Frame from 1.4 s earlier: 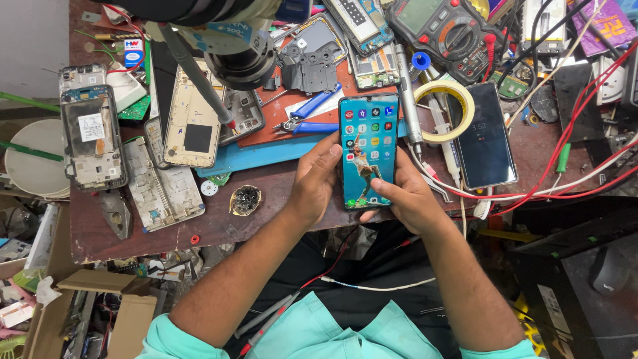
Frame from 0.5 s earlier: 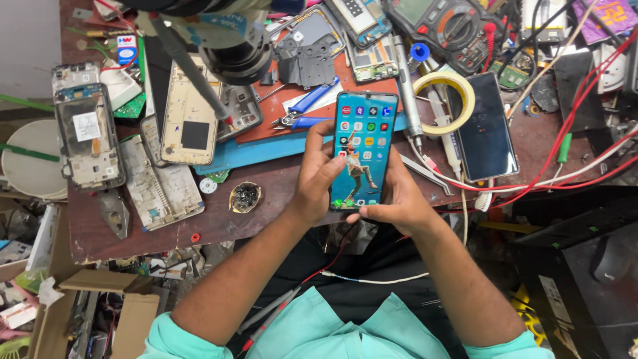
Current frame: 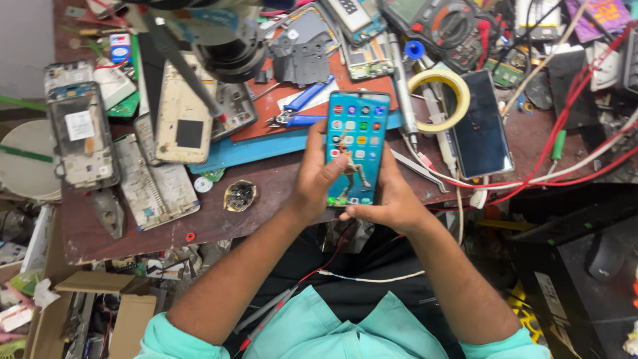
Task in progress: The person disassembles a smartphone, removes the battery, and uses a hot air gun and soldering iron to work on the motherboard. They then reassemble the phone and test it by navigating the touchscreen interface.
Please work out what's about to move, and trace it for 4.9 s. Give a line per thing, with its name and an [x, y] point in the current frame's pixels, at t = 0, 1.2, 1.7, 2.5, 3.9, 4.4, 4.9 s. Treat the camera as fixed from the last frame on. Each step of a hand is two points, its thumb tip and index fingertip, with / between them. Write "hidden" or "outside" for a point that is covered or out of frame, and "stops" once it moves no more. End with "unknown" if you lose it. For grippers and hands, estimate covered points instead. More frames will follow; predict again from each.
smartphone with open back: [356, 150] [352, 190] [341, 183] [349, 188] [343, 182] [343, 182] [333, 175]
left hand: [344, 158]/[341, 119] [365, 228]/[343, 159] [340, 214]/[332, 153] [343, 216]/[340, 165] [338, 167]/[335, 169] [348, 179]/[343, 176] [368, 173]/[361, 168]
right hand: [348, 210]/[363, 130] [475, 124]/[477, 97] [357, 106]/[360, 96] [415, 136]/[398, 140] unknown

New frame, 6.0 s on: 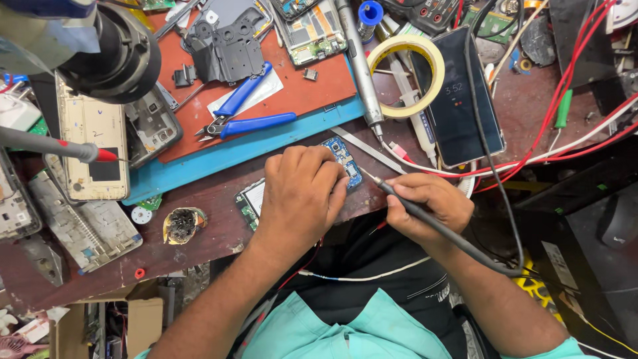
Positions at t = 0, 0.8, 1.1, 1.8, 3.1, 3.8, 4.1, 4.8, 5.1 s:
left hand: [347, 185]/[341, 173] [351, 187]/[344, 175] [351, 187]/[344, 175] [352, 185]/[344, 176] [348, 182]/[344, 175] [352, 180]/[346, 186] [350, 184]/[346, 186] [349, 185]/[333, 173] [348, 186]/[334, 174]
right hand: [389, 196]/[399, 189] [385, 200]/[401, 200] [388, 200]/[403, 199] [387, 202]/[403, 201] [402, 194]/[413, 192] [404, 193]/[415, 189] [402, 198]/[414, 191] [407, 202]/[420, 197] [407, 203]/[418, 197]

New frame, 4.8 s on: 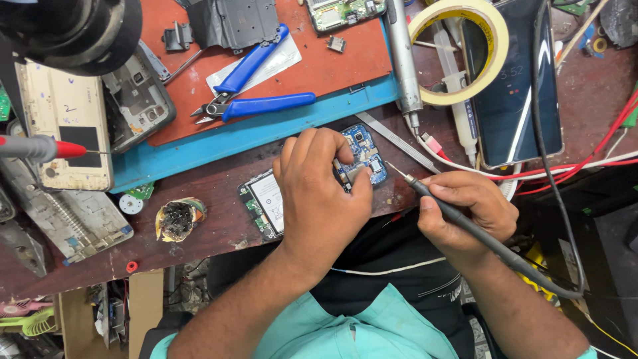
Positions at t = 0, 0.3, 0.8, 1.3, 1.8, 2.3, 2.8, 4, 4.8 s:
smartphone with open back: [312, 181] [312, 182] [313, 181] [313, 181] [313, 182] [312, 182] [313, 180] [313, 163] [323, 168]
black soldering iron: [469, 226] [470, 227] [465, 227] [464, 229] [463, 229] [461, 229] [465, 224] [508, 181] hidden
left hand: [363, 173]/[346, 160] [362, 174]/[348, 162] [362, 173]/[351, 154] [363, 173]/[351, 149] [365, 173]/[352, 147] [365, 172]/[350, 148] [364, 171]/[349, 146] [360, 154]/[349, 131] [364, 198]/[333, 140]
right hand: [424, 194]/[439, 190] [424, 194]/[437, 190] [417, 194]/[427, 188] [413, 195]/[423, 187] [409, 195]/[421, 188] [407, 193]/[420, 187] [413, 191]/[424, 182] [462, 129]/[483, 125] outside

